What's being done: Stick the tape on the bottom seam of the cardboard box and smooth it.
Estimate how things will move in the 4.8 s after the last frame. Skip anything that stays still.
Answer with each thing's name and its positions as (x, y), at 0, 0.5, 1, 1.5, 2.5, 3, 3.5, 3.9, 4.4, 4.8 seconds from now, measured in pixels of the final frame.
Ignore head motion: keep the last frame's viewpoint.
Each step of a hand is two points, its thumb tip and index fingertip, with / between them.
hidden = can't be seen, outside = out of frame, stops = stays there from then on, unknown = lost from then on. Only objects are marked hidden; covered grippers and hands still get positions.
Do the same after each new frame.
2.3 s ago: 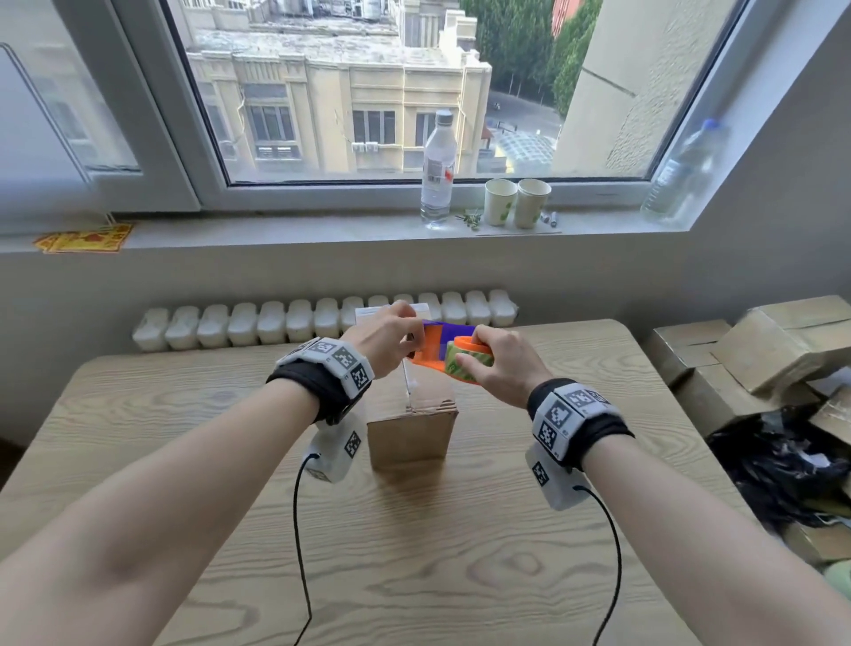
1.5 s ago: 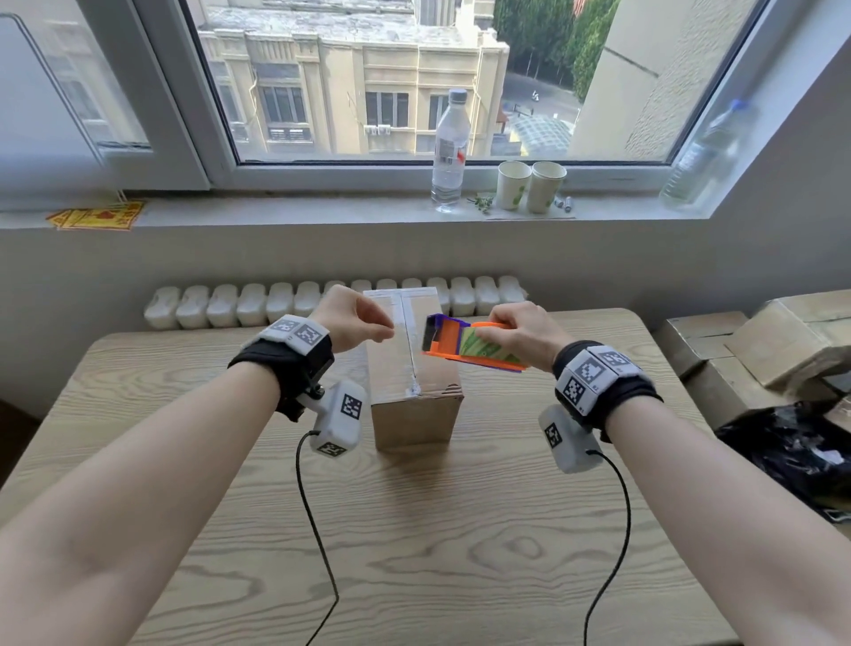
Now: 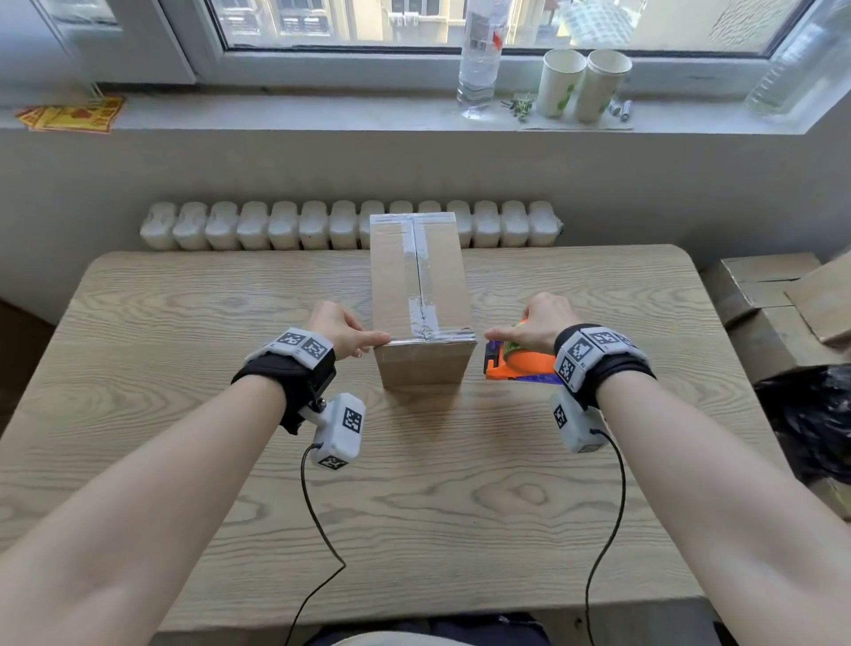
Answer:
orange and purple tape dispenser: (521, 362) (523, 362) (539, 357) (580, 366) (598, 355) (586, 352) (598, 359) (591, 352) (579, 312) (579, 357)
left hand: (393, 336)/(372, 350) (427, 347)/(439, 322) (469, 367)/(476, 323) (459, 366)/(477, 323) (478, 368)/(488, 318) (470, 371)/(487, 318) (469, 379)/(486, 319) (466, 380)/(489, 321) (468, 384)/(489, 326) (463, 376)/(472, 314)
right hand: (482, 334)/(534, 331) (498, 313)/(527, 334) (522, 320)/(529, 333) (554, 325)/(571, 345) (578, 315)/(608, 327) (569, 312)/(610, 325) (585, 319)/(597, 331) (573, 318)/(611, 329) (580, 289)/(620, 305) (557, 331)/(595, 351)

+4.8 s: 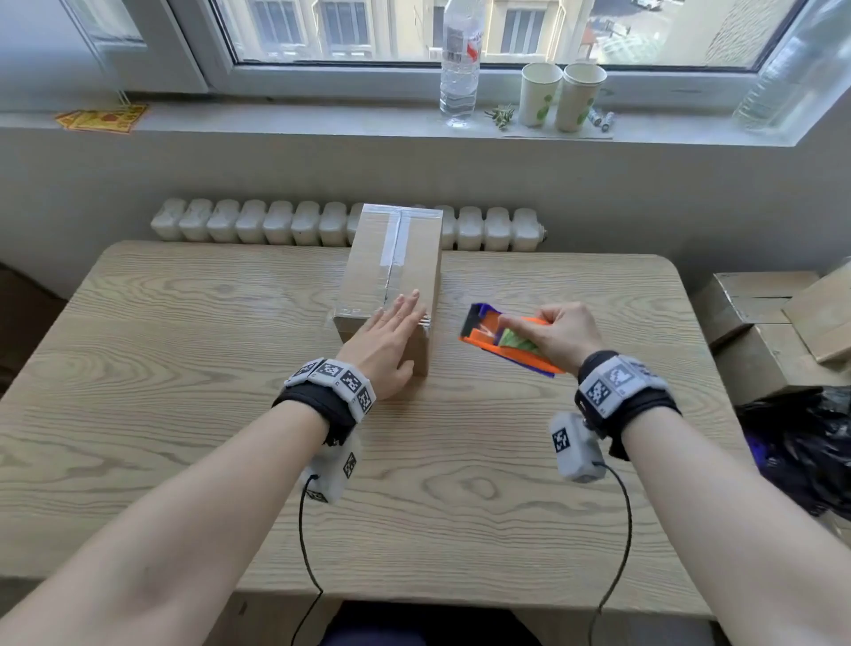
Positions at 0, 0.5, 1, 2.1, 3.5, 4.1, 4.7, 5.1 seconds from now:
orange and purple tape dispenser: (511, 340) (458, 380) (449, 393) (433, 411) stops
left hand: (410, 358)/(421, 299) (362, 356)/(355, 307) (352, 350)/(359, 308) (330, 316)/(342, 305) (338, 319)/(342, 321) (342, 312)/(341, 315) (344, 308)/(343, 317) (335, 314)/(338, 317)
right hand: (501, 318)/(536, 339) (445, 382)/(486, 405) (425, 418)/(454, 431) (438, 334)/(429, 318) (417, 329)/(423, 322) (426, 328)/(432, 326) (395, 357)/(377, 335) (438, 320)/(421, 304)

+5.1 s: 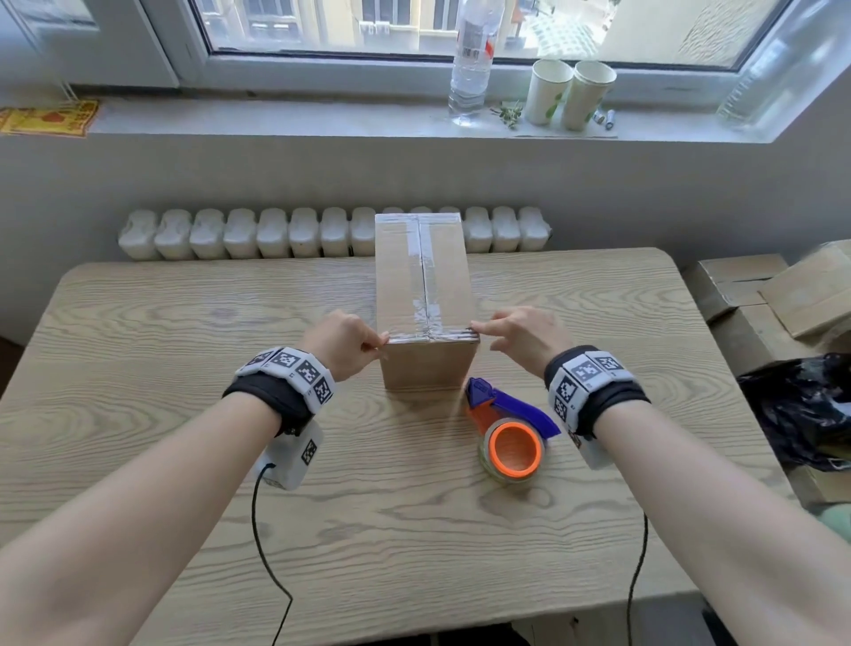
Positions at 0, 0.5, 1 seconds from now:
left hand: (387, 342)/(385, 343) (391, 332)/(389, 335) (390, 330)/(347, 297)
right hand: (492, 338)/(470, 322) (474, 348)/(475, 329) (445, 353)/(433, 335)

